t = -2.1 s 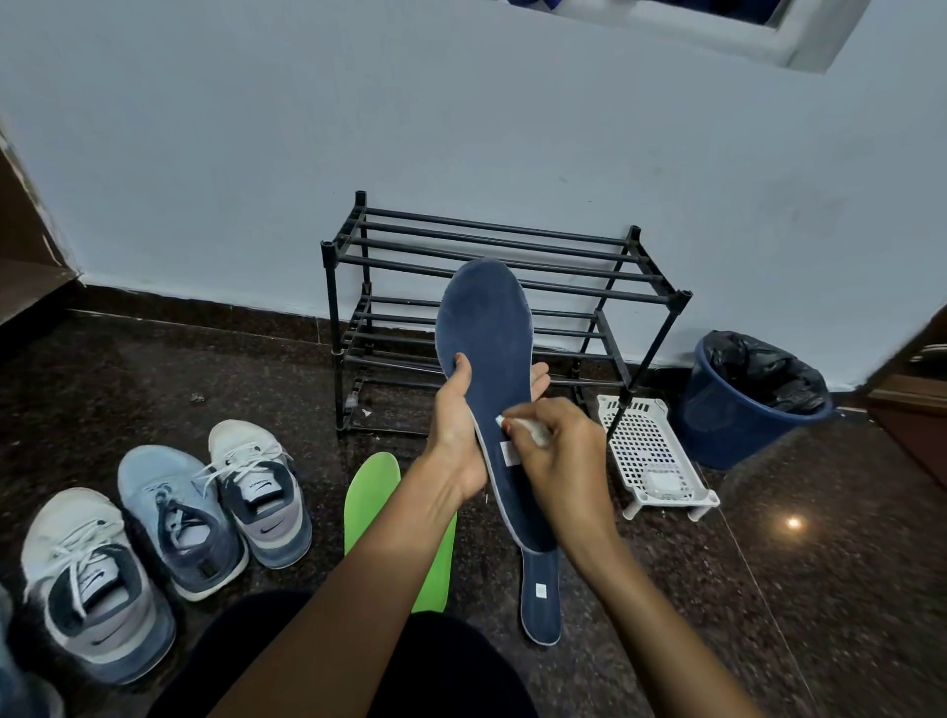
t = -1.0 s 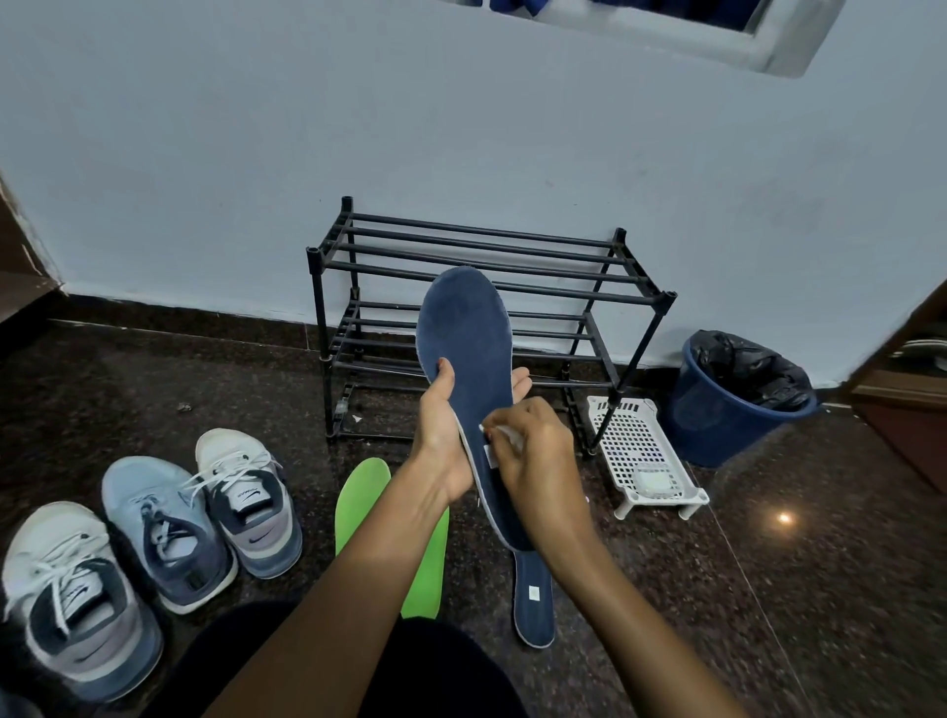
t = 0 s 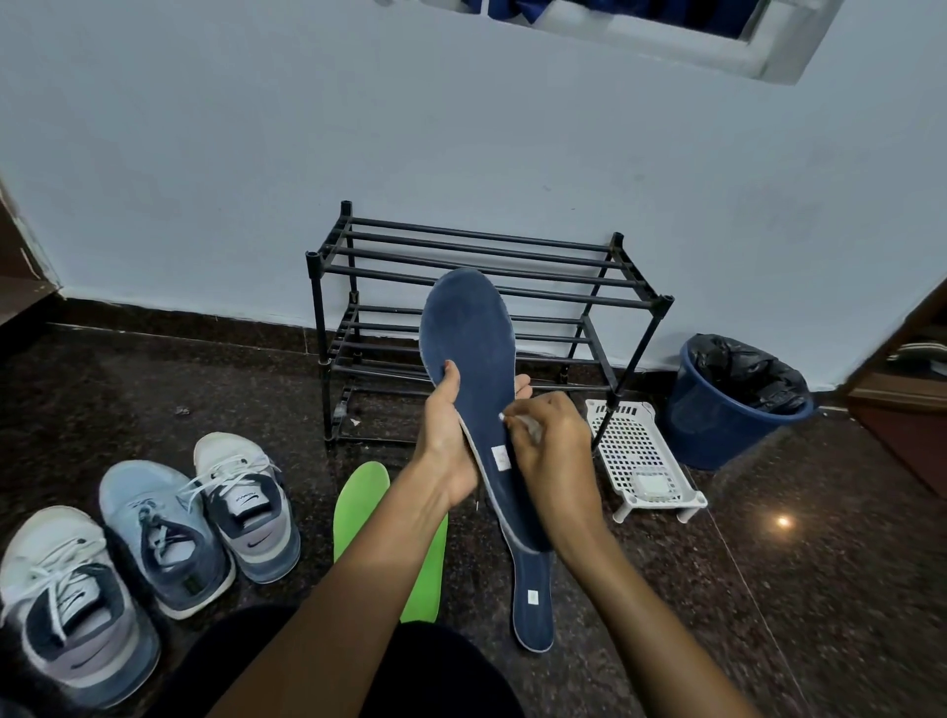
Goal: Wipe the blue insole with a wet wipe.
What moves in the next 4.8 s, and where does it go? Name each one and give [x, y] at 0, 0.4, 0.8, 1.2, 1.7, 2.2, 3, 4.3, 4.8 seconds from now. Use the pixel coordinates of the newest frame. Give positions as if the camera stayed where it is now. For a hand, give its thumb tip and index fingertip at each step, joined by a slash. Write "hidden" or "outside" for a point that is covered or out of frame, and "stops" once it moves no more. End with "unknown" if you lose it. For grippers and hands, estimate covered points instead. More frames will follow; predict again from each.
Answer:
white wet wipe: [521, 423] [518, 434] [519, 451] [517, 433] [524, 413] [514, 425] [508, 430] [514, 449] [519, 451]
left hand: [452, 362]/[518, 384] [451, 360]/[519, 380] [452, 363]/[509, 375] [485, 368]/[533, 385] [467, 373]/[525, 392] stops
right hand: [516, 415]/[500, 410] [503, 424]/[491, 417] [498, 443]/[488, 436] [501, 423]/[494, 413] [519, 404]/[506, 400] [506, 419]/[493, 413] [503, 422]/[486, 416] [498, 437]/[485, 432] [503, 443]/[493, 434]

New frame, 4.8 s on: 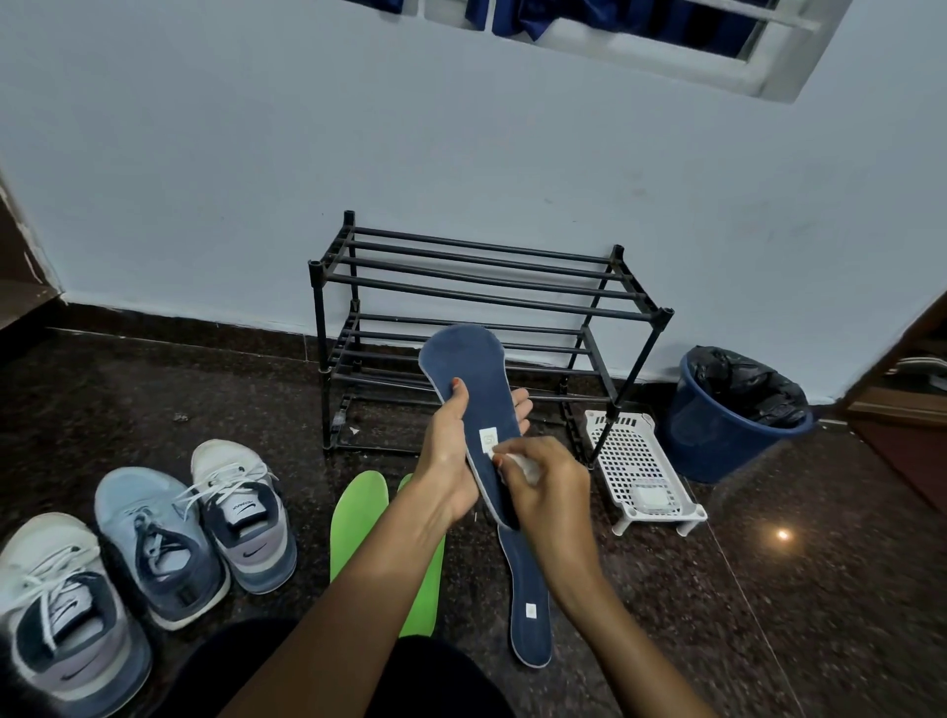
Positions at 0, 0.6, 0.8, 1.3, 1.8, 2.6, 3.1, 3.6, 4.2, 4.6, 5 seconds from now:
navy blue insole: [482, 410] [479, 410] [480, 410] [475, 410] [471, 409] [470, 405] [478, 392] [478, 386] [484, 384] [489, 388] [492, 389]
white wet wipe: [519, 463] [519, 454] [523, 437] [507, 464] [501, 474] [512, 465] [515, 446] [501, 438] [506, 460] [505, 456] [505, 444]
left hand: [462, 382]/[525, 401] [462, 381]/[526, 403] [463, 381]/[526, 407] [455, 382]/[521, 404] [450, 384]/[514, 404] [450, 382]/[517, 408] [467, 377]/[514, 389] [456, 372]/[520, 387] [454, 371]/[529, 382] [457, 374]/[539, 387] [463, 374]/[544, 394]
right hand: [503, 455]/[493, 446] [503, 444]/[494, 435] [512, 427]/[500, 419] [497, 451]/[483, 450] [491, 465]/[476, 459] [498, 460]/[486, 457] [501, 433]/[489, 422] [497, 449]/[481, 437] [481, 453]/[474, 441] [485, 450]/[475, 437] [489, 435]/[474, 424]

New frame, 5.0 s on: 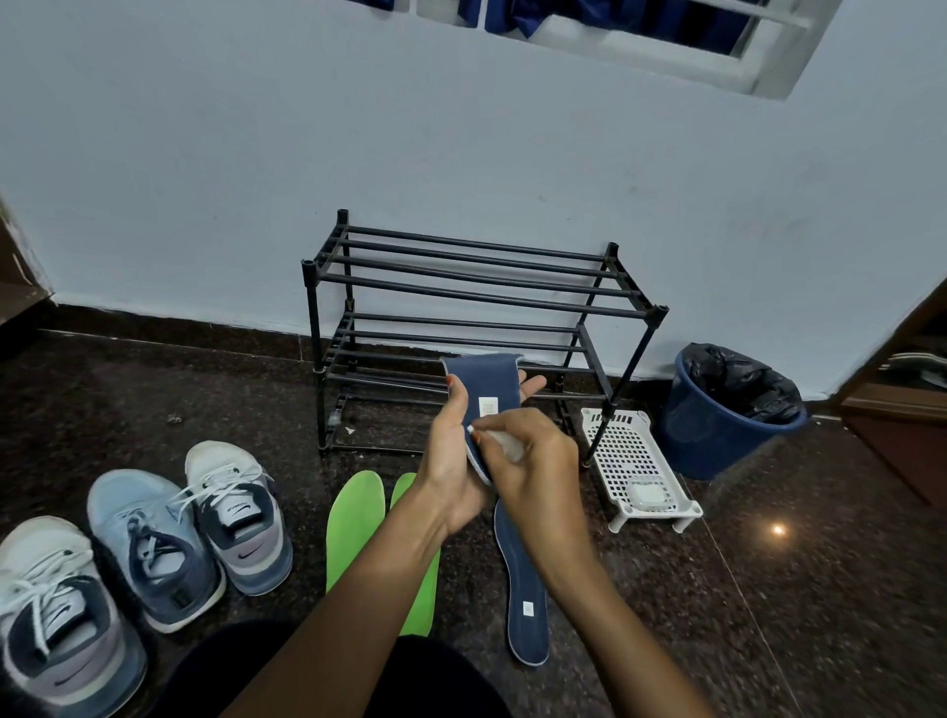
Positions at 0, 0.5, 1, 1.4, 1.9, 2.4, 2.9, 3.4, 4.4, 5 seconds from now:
navy blue insole: [487, 388] [485, 388] [480, 387] [482, 392] [475, 387] [464, 383] [455, 380] [461, 380] [468, 384] [473, 380]
white wet wipe: [500, 443] [500, 445] [506, 442] [518, 432] [514, 453] [509, 471] [507, 484] [504, 487] [507, 477] [501, 453]
left hand: [458, 373]/[539, 393] [457, 372]/[536, 389] [450, 371]/[529, 381] [452, 375]/[525, 376] [444, 372]/[537, 383] [435, 370]/[515, 372] [424, 362]/[521, 371] [432, 364]/[524, 365] [437, 367]/[522, 368] [440, 371]/[523, 372]
right hand: [484, 434]/[468, 423] [483, 436]/[468, 427] [492, 439]/[477, 429] [512, 426]/[499, 420] [497, 444]/[486, 440] [485, 463]/[476, 459] [489, 478]/[474, 471] [479, 481]/[466, 479] [484, 469]/[470, 463] [479, 445]/[464, 434]

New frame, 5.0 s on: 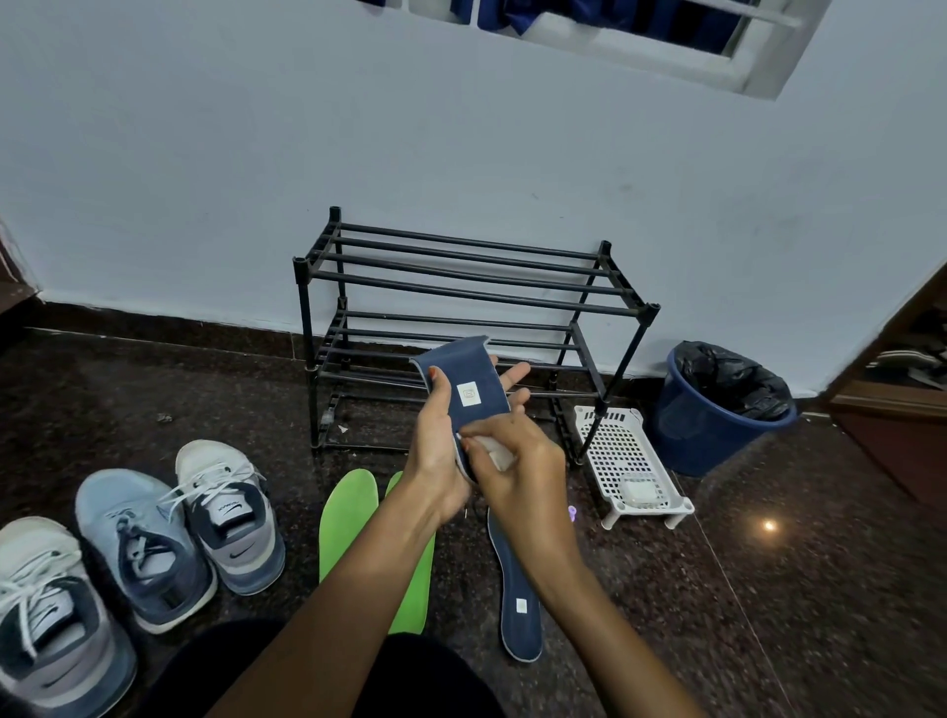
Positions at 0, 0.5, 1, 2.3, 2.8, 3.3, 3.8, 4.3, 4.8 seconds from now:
navy blue insole: [465, 378] [463, 378] [470, 385] [492, 418] [469, 513] [466, 570] [465, 570] stops
white wet wipe: [493, 450] [493, 435] [500, 419] [536, 504] [508, 601] [499, 636] [507, 634] [537, 618] [547, 609]
left hand: [432, 368]/[515, 369] [437, 370]/[506, 378] [453, 374]/[530, 393] [505, 402]/[518, 403] [461, 464]/[460, 457] [454, 541]/[454, 520] [438, 533]/[453, 535] [493, 573]/[497, 570] [508, 580]/[518, 568]
right hand: [471, 442]/[456, 432] [483, 427]/[468, 416] [494, 410]/[482, 404] [515, 481]/[514, 472] [491, 584]/[491, 581] [490, 628]/[489, 626] [499, 627]/[495, 620] [532, 597]/[539, 599] [540, 593]/[541, 596]

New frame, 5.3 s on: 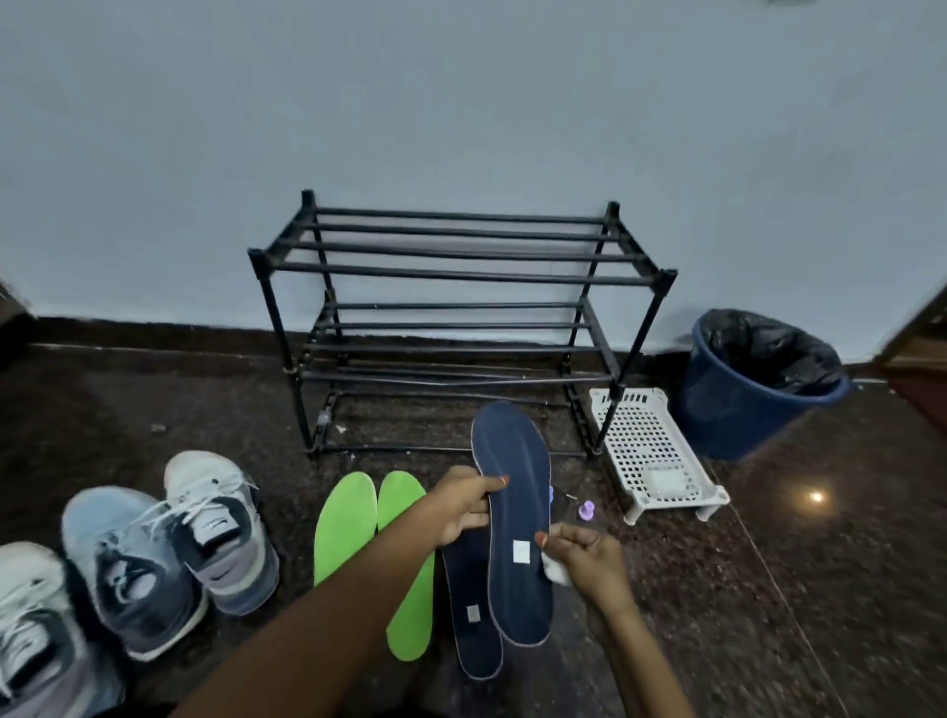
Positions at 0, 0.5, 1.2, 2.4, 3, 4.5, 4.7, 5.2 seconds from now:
navy blue insole: [518, 518] [448, 546] [470, 561] [473, 564] stops
white wet wipe: [555, 567] [523, 620] [499, 455] [447, 432] [455, 413] [447, 386] [431, 401] [431, 407]
left hand: [509, 482]/[506, 483] [354, 382]/[449, 400] [386, 387]/[495, 414] [399, 370]/[515, 393] [448, 387]/[500, 402] [435, 376]/[507, 388] [436, 373]/[503, 398] [438, 372]/[498, 386]
right hand: [534, 537]/[539, 544] [480, 579]/[489, 586] [476, 459]/[480, 418] [435, 427]/[422, 417] [444, 408]/[429, 399] [443, 390]/[441, 373] [434, 418]/[426, 400] [430, 408]/[420, 391]

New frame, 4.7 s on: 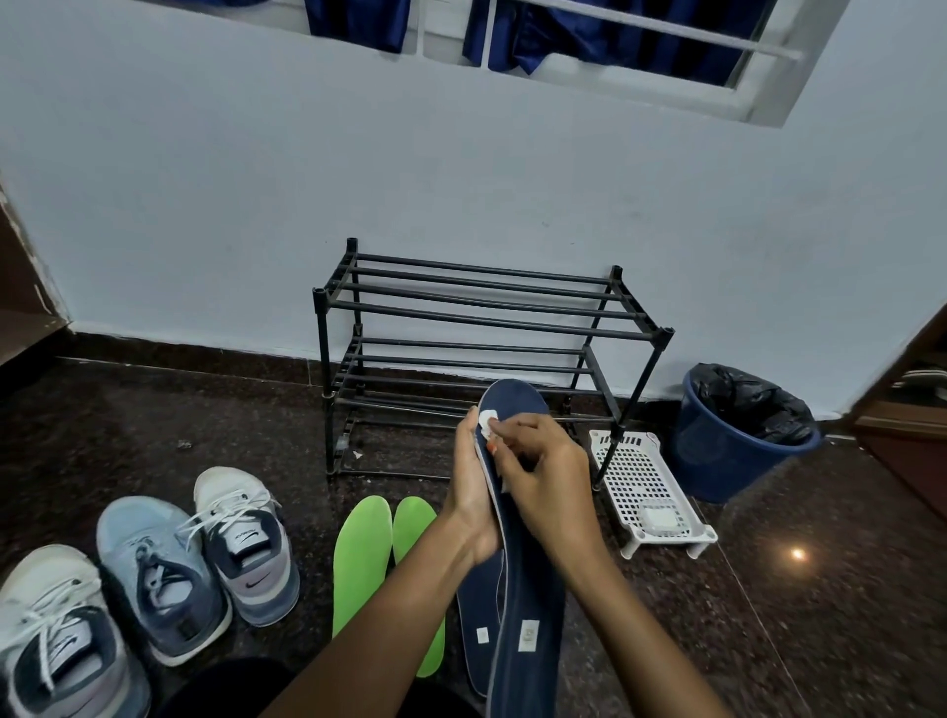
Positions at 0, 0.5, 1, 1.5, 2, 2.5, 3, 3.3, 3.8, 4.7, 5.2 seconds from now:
navy blue insole: [527, 560] [528, 559] [527, 559] [529, 558] [522, 553] [518, 549] [522, 550] [528, 548] [538, 542] [527, 539] [522, 541]
white wet wipe: [490, 423] [491, 427] [493, 428] [495, 420] [487, 433] [488, 445] [527, 418] [512, 441] [517, 428] [501, 440] [490, 456]
left hand: [496, 401]/[537, 426] [503, 399]/[536, 415] [508, 397]/[540, 417] [496, 400]/[542, 419] [481, 399]/[535, 420] [471, 397]/[541, 422] [484, 395]/[547, 423] [475, 401]/[544, 417] [482, 402]/[543, 425] [475, 397]/[538, 422] [470, 396]/[533, 428]
right hand: [492, 436]/[486, 422] [490, 429]/[482, 415] [503, 429]/[485, 415] [498, 423]/[484, 410] [499, 442]/[481, 430] [494, 454]/[481, 441] [530, 427]/[524, 414] [513, 448]/[503, 434] [520, 434]/[509, 422] [507, 446]/[493, 434] [495, 464]/[480, 450]

